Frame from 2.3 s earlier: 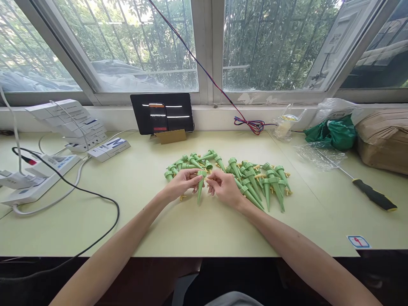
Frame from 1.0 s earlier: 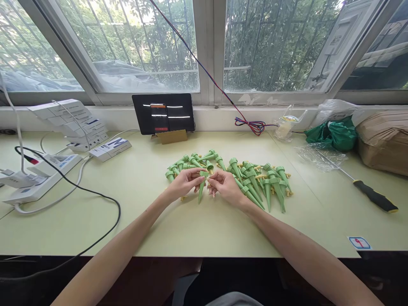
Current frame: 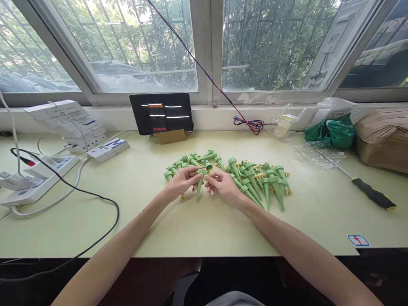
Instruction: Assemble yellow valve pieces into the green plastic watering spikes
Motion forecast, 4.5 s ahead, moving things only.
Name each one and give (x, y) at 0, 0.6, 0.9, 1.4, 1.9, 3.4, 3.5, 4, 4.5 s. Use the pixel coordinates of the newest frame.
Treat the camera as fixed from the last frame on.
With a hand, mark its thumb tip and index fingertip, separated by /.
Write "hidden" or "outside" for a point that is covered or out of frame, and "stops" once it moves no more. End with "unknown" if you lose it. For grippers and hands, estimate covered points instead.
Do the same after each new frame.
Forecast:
right hand: (204, 177)/(207, 181) (205, 175)/(209, 185) stops

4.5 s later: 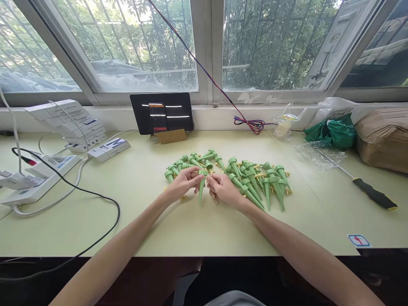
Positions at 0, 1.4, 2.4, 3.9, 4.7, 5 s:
green plastic watering spike: (201, 185) (201, 185) (199, 186) (198, 185) (198, 186) (203, 193)
yellow valve body: (207, 178) (206, 179) hidden hidden (205, 180) (209, 188)
left hand: (205, 176)/(206, 174) (205, 174)/(204, 179) (207, 176)/(212, 173) (206, 176)/(209, 172) (204, 177)/(202, 177) (207, 183)/(203, 187)
right hand: (206, 177)/(210, 186) (205, 176)/(210, 186) (203, 177)/(209, 189) (203, 176)/(207, 188) (213, 173)/(213, 178) (214, 173)/(214, 179)

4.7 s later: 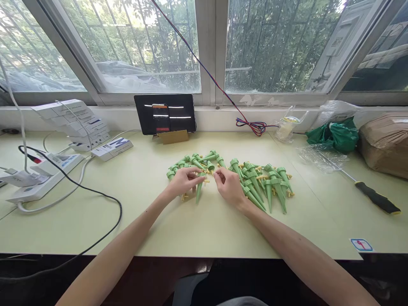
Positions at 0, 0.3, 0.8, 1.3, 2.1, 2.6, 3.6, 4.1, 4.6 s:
green plastic watering spike: (200, 187) (204, 194) stops
yellow valve body: (207, 181) (210, 189) stops
left hand: (206, 178)/(203, 177) (209, 183)/(204, 188) (201, 171)/(198, 180) (195, 174)/(195, 177) (194, 175)/(195, 179) (193, 175)/(195, 179) (194, 174)/(195, 178) (202, 172)/(200, 175) (207, 175)/(205, 179)
right hand: (215, 173)/(215, 179) (216, 174)/(216, 180) (218, 173)/(217, 178) (217, 175)/(216, 180) (216, 177)/(215, 182) (215, 177)/(215, 182) (216, 177)/(215, 183) (213, 175)/(213, 181) (209, 176)/(207, 180)

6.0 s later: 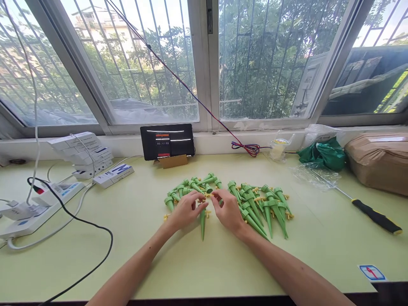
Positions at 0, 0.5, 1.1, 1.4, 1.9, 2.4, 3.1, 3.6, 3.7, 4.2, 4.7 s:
green plastic watering spike: (203, 220) (197, 223) (201, 216) (199, 208) (200, 207) (204, 207) (204, 205) stops
yellow valve body: (208, 214) (205, 217) (207, 207) (205, 201) stops
left hand: (208, 203)/(206, 203) (208, 208)/(206, 209) (206, 201)/(204, 202) (204, 196)/(201, 199) (204, 195)/(199, 199) (207, 200)/(203, 199) (210, 206)/(206, 198) (208, 203)/(205, 196) stops
right hand: (213, 197)/(209, 197) (214, 196)/(210, 197) (215, 196)/(212, 197) (216, 195)/(212, 196) (215, 197)/(211, 197) (213, 198)/(210, 199) (211, 199)/(209, 199) (211, 199)/(209, 199) (211, 199)/(209, 199) (210, 198)/(210, 199) (211, 196)/(213, 208)

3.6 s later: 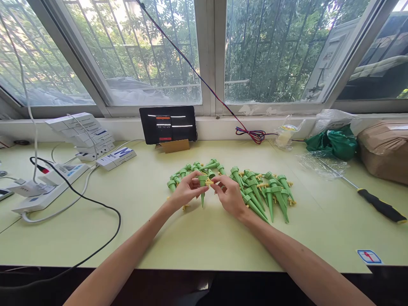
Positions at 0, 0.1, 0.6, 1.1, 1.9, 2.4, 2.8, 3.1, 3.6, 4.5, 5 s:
right hand: (212, 183)/(210, 183) (212, 183)/(210, 183) (211, 183)/(211, 183) (213, 181)/(214, 193) (211, 184)/(210, 193) (210, 184)/(211, 186) stops

